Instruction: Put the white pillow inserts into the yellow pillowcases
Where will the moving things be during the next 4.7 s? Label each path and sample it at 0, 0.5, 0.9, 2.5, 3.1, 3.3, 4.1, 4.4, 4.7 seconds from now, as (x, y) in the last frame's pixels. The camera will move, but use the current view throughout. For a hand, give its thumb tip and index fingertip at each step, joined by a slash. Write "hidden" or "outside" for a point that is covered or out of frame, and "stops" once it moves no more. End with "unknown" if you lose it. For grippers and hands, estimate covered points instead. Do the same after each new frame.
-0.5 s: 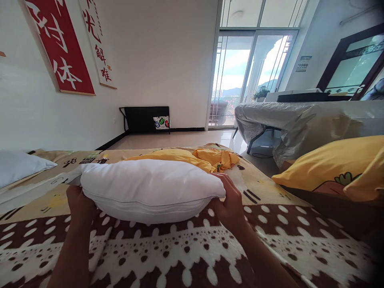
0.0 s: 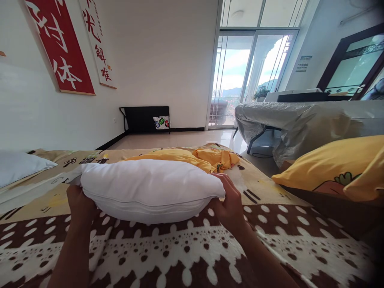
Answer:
white pillow insert: (152, 190) (152, 191) (152, 191) (152, 191) (153, 199) (164, 212) (176, 222) (175, 225) (177, 226)
right hand: (214, 195)/(206, 179) (213, 195)/(206, 179) (213, 195)/(206, 180) (213, 197)/(206, 180) (210, 192)/(202, 180) (209, 194)/(200, 188) (192, 205)/(191, 213) (203, 195)/(196, 199) (203, 195)/(198, 200)

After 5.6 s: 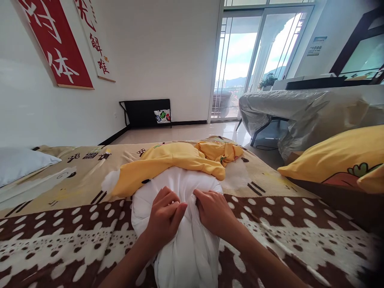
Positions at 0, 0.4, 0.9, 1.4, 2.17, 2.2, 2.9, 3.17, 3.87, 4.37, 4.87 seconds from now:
white pillow insert: (182, 222) (181, 223) (182, 223) (182, 224) (181, 224) (181, 224) (178, 225) (172, 213) (180, 216) (171, 214) (174, 213)
left hand: (182, 202)/(175, 220) (194, 210)/(180, 219) (194, 210)/(183, 218) (196, 215)/(183, 221) (197, 217)/(183, 223) (197, 217)/(183, 224) (183, 207)/(174, 217) (170, 194)/(162, 208) (177, 201)/(173, 217) (152, 186)/(150, 201) (168, 192)/(163, 209)
right hand: (201, 201)/(198, 206) (199, 205)/(196, 208) (200, 208)/(197, 209) (201, 208)/(197, 209) (200, 208)/(197, 210) (200, 209)/(197, 210) (197, 200)/(189, 201) (166, 271)/(162, 251) (153, 269)/(155, 269) outside/(144, 284) unknown

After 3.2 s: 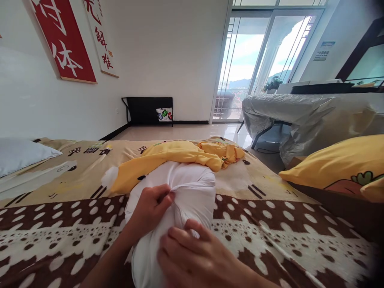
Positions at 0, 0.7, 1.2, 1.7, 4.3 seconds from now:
white pillow insert: (174, 212) (180, 215) (172, 213) (176, 212) (184, 183)
left hand: (173, 192)/(164, 206) (180, 200)/(175, 215) (155, 184)/(152, 198) (171, 191)/(166, 207) (135, 168)/(139, 172)
right hand: (168, 271)/(164, 250) (151, 266)/(154, 267) (138, 286)/(143, 281) unknown

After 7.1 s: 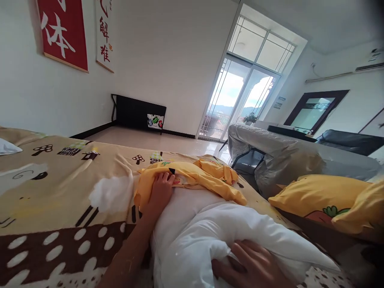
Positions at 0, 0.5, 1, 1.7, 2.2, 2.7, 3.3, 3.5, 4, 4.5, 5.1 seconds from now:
white pillow insert: (219, 238) (223, 240) (224, 231) (224, 220) (252, 239) (231, 220) (241, 216) (250, 230) (237, 213) (255, 206) (264, 215)
yellow pillowcase with cartoon face: (183, 178) (184, 181) (189, 180) (188, 181) (192, 185) (200, 189) (193, 184) (188, 183) (188, 183) (205, 178) (216, 173)
left hand: (171, 181)/(174, 177) (178, 190)/(178, 192) (199, 183)/(190, 187) (194, 198)/(195, 189) (196, 198)/(190, 201) (202, 197)/(204, 206) (190, 203)/(184, 190) (186, 206)/(181, 201) (177, 200)/(172, 206) (196, 214)/(203, 210) (196, 204)/(197, 193)
right hand: (224, 271)/(206, 260) (230, 248)/(210, 239) (216, 208)/(200, 199) (216, 191)/(210, 190) (229, 222)/(222, 205) (202, 219)/(202, 198) (221, 207)/(220, 186) (219, 232)/(210, 219) (186, 224)/(185, 202) (209, 199)/(209, 184) (222, 204)/(226, 191)

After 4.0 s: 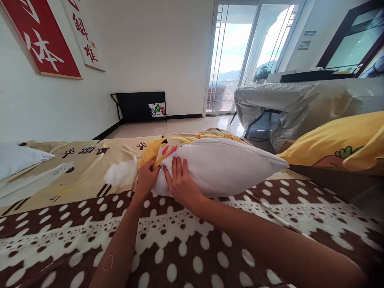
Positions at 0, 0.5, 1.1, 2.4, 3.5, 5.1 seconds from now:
white pillow insert: (213, 167) (233, 160) (240, 164) (236, 155) (234, 179) (141, 259)
yellow pillowcase with cartoon face: (162, 150) (176, 143) (188, 136) (174, 142) (174, 164) (147, 160)
left hand: (159, 166)/(156, 171) (176, 174)/(182, 170) (177, 166)/(176, 158) (183, 175)/(184, 177) (178, 168)/(174, 162) (139, 161)/(138, 155)
right hand: (168, 182)/(165, 166) (189, 161)/(190, 150) (199, 162)/(205, 152) (192, 179)/(185, 172) (266, 176)/(261, 174) outside

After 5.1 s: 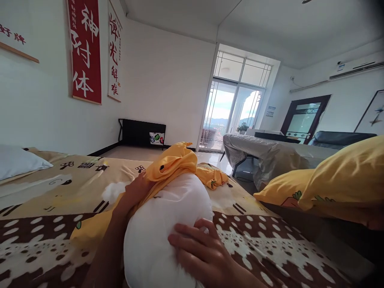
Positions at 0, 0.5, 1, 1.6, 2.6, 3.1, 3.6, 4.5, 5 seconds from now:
white pillow insert: (169, 228) (174, 221) (183, 218) (189, 222) outside (218, 270) (215, 257) (210, 235) (210, 232)
yellow pillowcase with cartoon face: (159, 178) (147, 180) (156, 180) (161, 182) (215, 199) (220, 210) (208, 221) (193, 204) (187, 190)
left hand: (155, 177)/(152, 173) (120, 179)/(116, 181) (167, 193)/(167, 195) (174, 193)/(169, 197) (204, 220)/(197, 219) (220, 227)/(214, 231) (208, 238)/(211, 238) (195, 244)/(192, 249) (178, 220)/(173, 237)
right hand: (184, 261)/(181, 258) (188, 258)/(186, 257) (193, 251)/(190, 250) (206, 228)/(202, 200) (241, 259)/(229, 249) (212, 225)/(206, 220) unknown

